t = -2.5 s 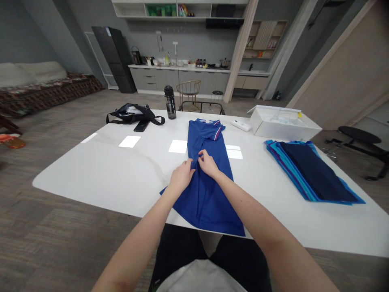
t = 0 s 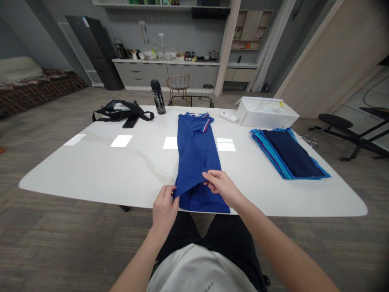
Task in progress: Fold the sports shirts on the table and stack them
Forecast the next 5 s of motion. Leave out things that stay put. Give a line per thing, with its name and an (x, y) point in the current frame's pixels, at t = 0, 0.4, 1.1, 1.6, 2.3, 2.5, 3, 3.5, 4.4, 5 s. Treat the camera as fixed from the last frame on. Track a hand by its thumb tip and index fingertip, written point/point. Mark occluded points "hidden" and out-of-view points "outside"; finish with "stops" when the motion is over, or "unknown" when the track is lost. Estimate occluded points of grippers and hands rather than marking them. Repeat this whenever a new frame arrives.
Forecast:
royal blue polo shirt with striped trim: (199, 161) (197, 161) (197, 161) (197, 162) (197, 159) (197, 160) (198, 160) (198, 161) (197, 145) (197, 148)
left hand: (175, 193)/(178, 189) (169, 206)/(176, 204) (163, 209)/(166, 211) (176, 190)/(182, 189) (193, 196)/(202, 189) (181, 192)/(191, 191) (163, 205)/(175, 205) (169, 205)/(176, 209) (179, 152)/(181, 153) (181, 149)/(180, 148)
right hand: (202, 173)/(208, 184) (205, 200)/(213, 211) (201, 205)/(205, 216) (209, 197)/(213, 202) (206, 200)/(199, 189) (211, 198)/(204, 191) (233, 203)/(226, 204) (232, 205)/(225, 209) (225, 156)/(222, 157) (215, 151)/(217, 151)

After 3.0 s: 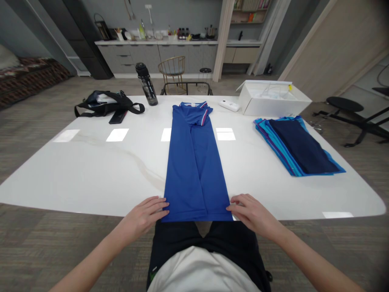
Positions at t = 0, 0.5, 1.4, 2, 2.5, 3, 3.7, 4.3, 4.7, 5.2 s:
royal blue polo shirt with striped trim: (194, 161) (195, 161) (193, 146) (194, 145) (194, 144) (193, 131) (193, 134) (193, 133) (192, 129) (193, 133)
left hand: (156, 215)/(170, 214) (163, 215)/(171, 219) (170, 156)/(173, 156) (175, 147)/(174, 146) (175, 143)/(174, 143) (174, 107)/(173, 106) (193, 112)/(193, 110) (194, 119)/(192, 115) (196, 136)/(193, 128) (197, 151)/(193, 139)
right hand: (237, 210)/(228, 210) (235, 211)/(227, 216) (227, 158)/(223, 159) (214, 148)/(216, 147) (214, 145)/(215, 145) (210, 108)/(212, 108) (194, 110)/(194, 109) (195, 118)/(196, 113) (199, 132)/(200, 128) (204, 146)/(205, 138)

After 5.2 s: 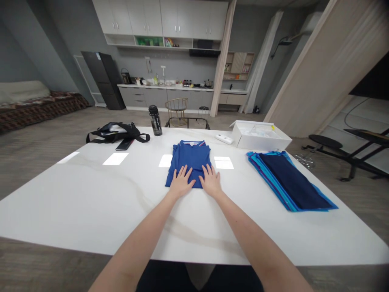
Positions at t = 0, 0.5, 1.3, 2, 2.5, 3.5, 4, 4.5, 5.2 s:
royal blue polo shirt with striped trim: (191, 163) (192, 167) (198, 200) (197, 198) (196, 195) stops
left hand: (194, 180)/(191, 169) (180, 186)/(182, 186) (181, 195)/(181, 193) (175, 162)/(176, 163) (178, 161)/(176, 160) (190, 167)/(189, 160) (190, 171)/(190, 164) (194, 187)/(193, 178) (197, 216)/(198, 200)
right hand: (201, 176)/(203, 168) (209, 186)/(206, 186) (223, 201)/(221, 201) (215, 166)/(215, 167) (212, 160)/(213, 160) (197, 167)/(198, 161) (205, 169)/(206, 163) (204, 184)/(206, 174) (201, 219)/(198, 203)

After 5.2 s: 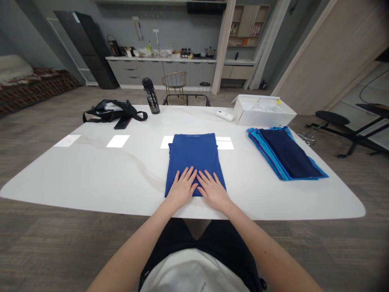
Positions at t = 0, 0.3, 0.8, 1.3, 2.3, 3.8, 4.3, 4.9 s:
royal blue polo shirt with striped trim: (194, 164) (194, 164) (194, 164) (195, 165) (195, 172) (313, 168) (289, 154) (279, 158)
left hand: (195, 184)/(197, 171) (190, 190)/(193, 178) (189, 207)/(196, 198) (171, 192)/(178, 191) (182, 141)/(178, 142) (302, 128)/(302, 123) (269, 125)/(267, 123) (262, 127)/(261, 120)
right hand: (199, 187)/(197, 174) (211, 190)/(206, 180) (217, 203)/(211, 197) (226, 193)/(224, 197) (207, 143)/(210, 143) (379, 132)/(372, 130) (311, 117)/(307, 117) (289, 127)/(292, 123)

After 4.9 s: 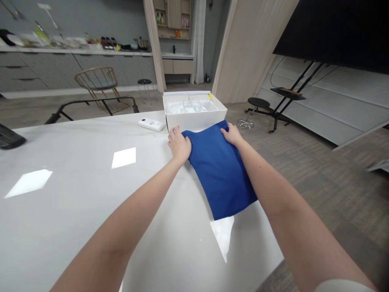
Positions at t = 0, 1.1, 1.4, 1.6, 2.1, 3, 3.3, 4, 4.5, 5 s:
royal blue polo shirt with striped trim: (220, 169) (196, 184) (75, 230) outside outside hidden hidden hidden hidden hidden
left hand: (189, 137)/(186, 127) (201, 177)/(194, 161) (65, 224)/(70, 200) outside outside outside outside outside unknown
right hand: (221, 128)/(224, 122) (203, 165)/(204, 157) (82, 208)/(105, 181) outside/(29, 206) outside (59, 224)/(66, 224) (47, 234)/(54, 231) (25, 252)/(46, 242) (18, 254)/(34, 249) outside

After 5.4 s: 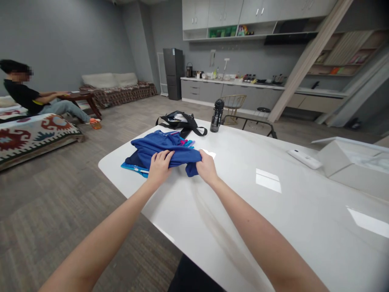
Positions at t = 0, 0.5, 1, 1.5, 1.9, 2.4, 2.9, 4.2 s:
royal blue polo shirt with striped trim: (163, 152) (238, 189) (264, 206) (276, 217) (277, 215) (281, 217) (279, 217) (268, 217)
left hand: (170, 164)/(174, 152) (216, 169)/(225, 163) (298, 237)/(327, 237) (246, 195)/(249, 194) (259, 198)/(263, 197) (242, 186)/(242, 183) (228, 187)/(231, 176) (277, 177)/(275, 172)
right hand: (199, 162)/(194, 158) (307, 224)/(296, 217) (309, 235)/(300, 225) (350, 246)/(342, 247) (292, 224)/(287, 203) (343, 223)/(333, 220) (359, 231)/(360, 218) (326, 214)/(326, 214)

